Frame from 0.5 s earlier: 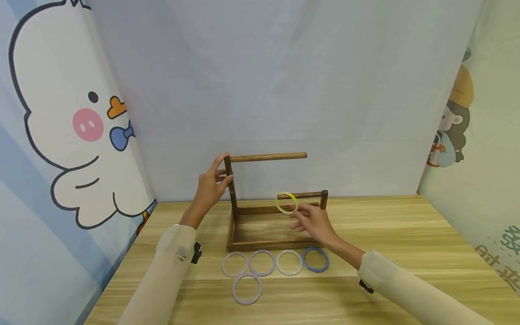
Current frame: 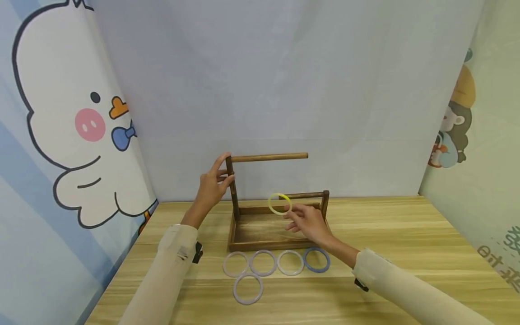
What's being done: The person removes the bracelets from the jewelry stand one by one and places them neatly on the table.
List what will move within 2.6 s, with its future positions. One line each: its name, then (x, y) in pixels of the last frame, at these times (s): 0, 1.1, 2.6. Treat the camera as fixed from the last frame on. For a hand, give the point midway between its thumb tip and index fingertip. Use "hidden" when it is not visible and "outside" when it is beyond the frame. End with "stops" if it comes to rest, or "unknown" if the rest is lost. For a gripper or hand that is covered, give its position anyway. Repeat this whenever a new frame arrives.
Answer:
yellow bracelet: (279, 204) (272, 236) hidden
right hand: (281, 209) (276, 238) unknown

